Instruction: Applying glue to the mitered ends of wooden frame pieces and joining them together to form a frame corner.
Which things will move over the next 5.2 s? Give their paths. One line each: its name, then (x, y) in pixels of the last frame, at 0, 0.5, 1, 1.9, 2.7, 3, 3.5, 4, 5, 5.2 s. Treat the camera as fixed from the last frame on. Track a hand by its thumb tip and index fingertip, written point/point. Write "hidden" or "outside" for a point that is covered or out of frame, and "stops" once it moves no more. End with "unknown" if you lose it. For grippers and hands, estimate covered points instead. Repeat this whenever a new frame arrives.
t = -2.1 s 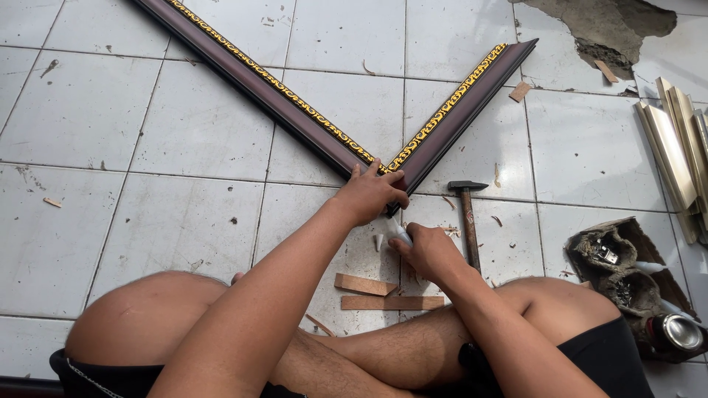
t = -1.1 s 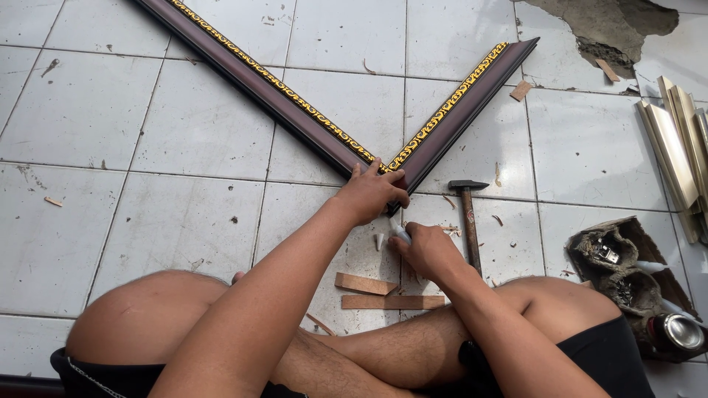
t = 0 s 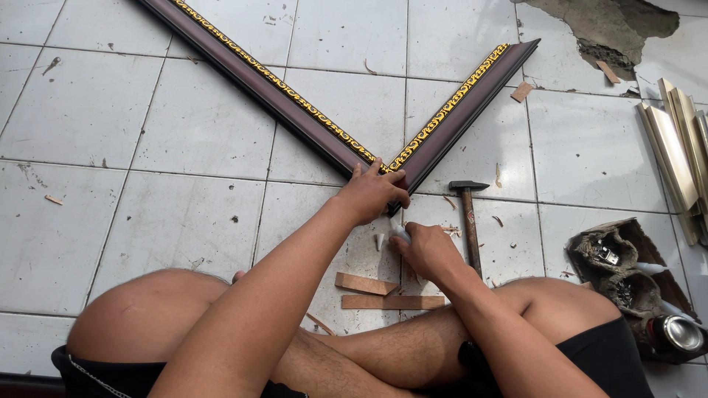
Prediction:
small white glue bottle: (400, 232) (400, 232) (401, 232) (514, 181) (506, 184) (510, 186) (510, 194) (511, 194) (526, 189) (528, 191)
left hand: (382, 207)/(402, 206) (382, 207)/(402, 206) (382, 206)/(402, 206) (384, 212)/(401, 203) (385, 211)/(398, 208) (389, 216)/(398, 213) (394, 220)/(400, 210) (406, 210)/(413, 170) (398, 168)/(395, 149) (394, 151)/(388, 139)
right hand: (395, 240)/(406, 242) (394, 241)/(406, 242) (395, 242)/(407, 243) (501, 179)/(511, 182) (497, 183)/(503, 182) (501, 185)/(508, 183) (502, 196)/(514, 190) (499, 199)/(523, 189) (513, 191)/(533, 189) (516, 200)/(551, 191)

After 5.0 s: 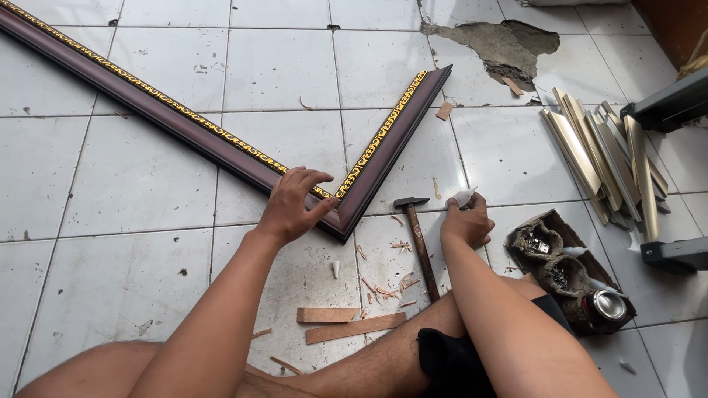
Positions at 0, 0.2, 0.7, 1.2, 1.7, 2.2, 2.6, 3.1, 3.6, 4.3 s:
L-shaped maroon frame piece with gold trim: (246, 161) (246, 161) (251, 162) (244, 160) (235, 166) (228, 170) (227, 170) (259, 166) (312, 144) (302, 133)
left hand: (337, 198)/(333, 180) (331, 183)/(326, 171) (360, 217)/(337, 183) (355, 217)/(333, 191) (355, 215)/(324, 186) (262, 207)/(238, 217) (272, 210)/(244, 208) (305, 203)/(285, 194) (341, 185)/(320, 172) (354, 201)/(345, 205)
right hand: (452, 203)/(468, 198) (456, 211)/(483, 198) (396, 200)/(398, 194) (378, 175)/(377, 185) (376, 180)/(380, 176) (376, 188)/(381, 181) (373, 191)/(382, 181) (400, 194)/(414, 179) (437, 190)/(455, 177) (431, 186)/(452, 178)

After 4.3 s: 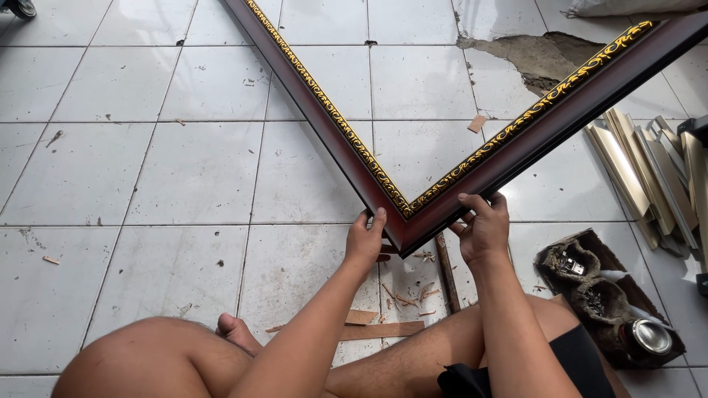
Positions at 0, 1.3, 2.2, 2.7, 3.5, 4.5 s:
L-shaped maroon frame piece with gold trim: (338, 142) (238, 139) (338, 131) (351, 125) (344, 135) (353, 141)
left hand: (384, 207)/(376, 211) (217, 236)/(216, 220) (235, 220)/(250, 192) (270, 217)/(239, 224) (271, 217)/(247, 227) (271, 220)/(252, 236)
right hand: (460, 197)/(482, 189) (298, 176)/(291, 201) (362, 173)/(355, 194) (354, 179)/(352, 186) (333, 250)/(343, 247) (484, 203)/(494, 203)

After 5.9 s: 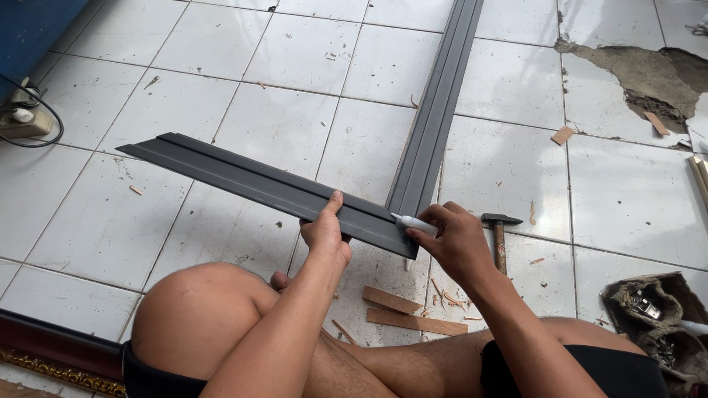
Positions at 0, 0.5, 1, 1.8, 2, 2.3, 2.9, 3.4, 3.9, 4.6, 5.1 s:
small white glue bottle: (417, 224) (416, 225) (415, 225) (415, 227) (416, 230) (416, 229) (415, 229) (416, 235) (418, 237) (423, 247) (425, 251)
right hand: (414, 233)/(418, 220) (411, 234)/(416, 222) (410, 232)/(416, 222) (409, 236)/(416, 225) (410, 238)/(417, 228) (410, 237)/(417, 227) (410, 238)/(417, 228) (413, 245)/(419, 236) (412, 246)/(420, 238) (416, 254)/(425, 249) (418, 258)/(427, 252)

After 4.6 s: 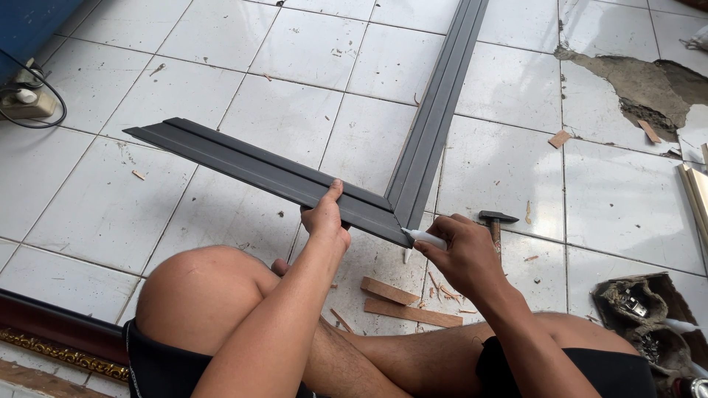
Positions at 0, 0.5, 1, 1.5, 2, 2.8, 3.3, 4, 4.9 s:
L-shaped maroon frame piece with gold trim: (430, 129) (430, 129) (430, 128) (430, 129) (428, 127) (433, 120) (444, 120) (483, 97) (521, 118)
small white glue bottle: (427, 238) (429, 240) (431, 245) (433, 246) (445, 249) (537, 227) stops
left hand: (338, 182)/(315, 195) (338, 182)/(316, 195) (336, 182)/(315, 195) (336, 182)/(315, 195) (336, 181)/(313, 194) (339, 180)/(322, 196) (335, 179)/(321, 193) (475, 191)/(461, 151) (517, 138)/(508, 153)
right hand: (418, 246)/(427, 240) (420, 249)/(429, 243) (422, 253)/(431, 247) (423, 256)/(432, 250) (435, 262)/(443, 258) (530, 227)/(550, 223) (436, 215)/(433, 212) (430, 211)/(461, 172) (617, 235)/(650, 213)

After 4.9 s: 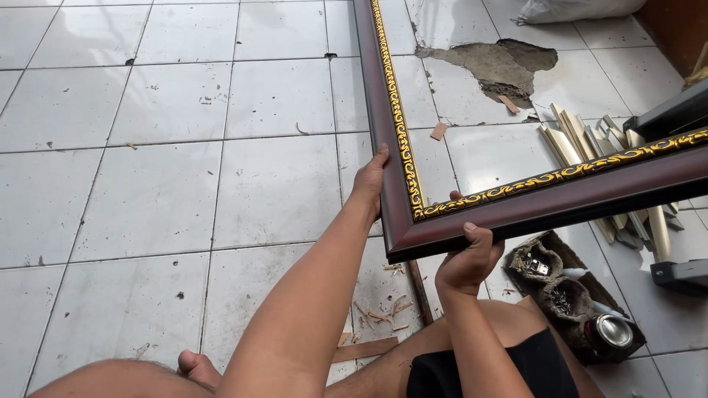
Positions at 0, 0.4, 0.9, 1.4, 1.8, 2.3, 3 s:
L-shaped maroon frame piece with gold trim: (385, 127) (329, 143) (244, 162) (246, 159) (236, 148) stops
left hand: (384, 147)/(387, 160) (335, 156)/(339, 168) (256, 173)/(262, 186) (257, 158)/(250, 179) (274, 184)/(254, 180) (386, 320)/(372, 286) (219, 268)/(221, 282)
right hand: (471, 222)/(493, 193) (432, 222)/(440, 193) (368, 203)/(359, 196) (369, 194)/(360, 198) (364, 212)/(362, 205) (376, 238)/(367, 234) (373, 259)/(357, 272)

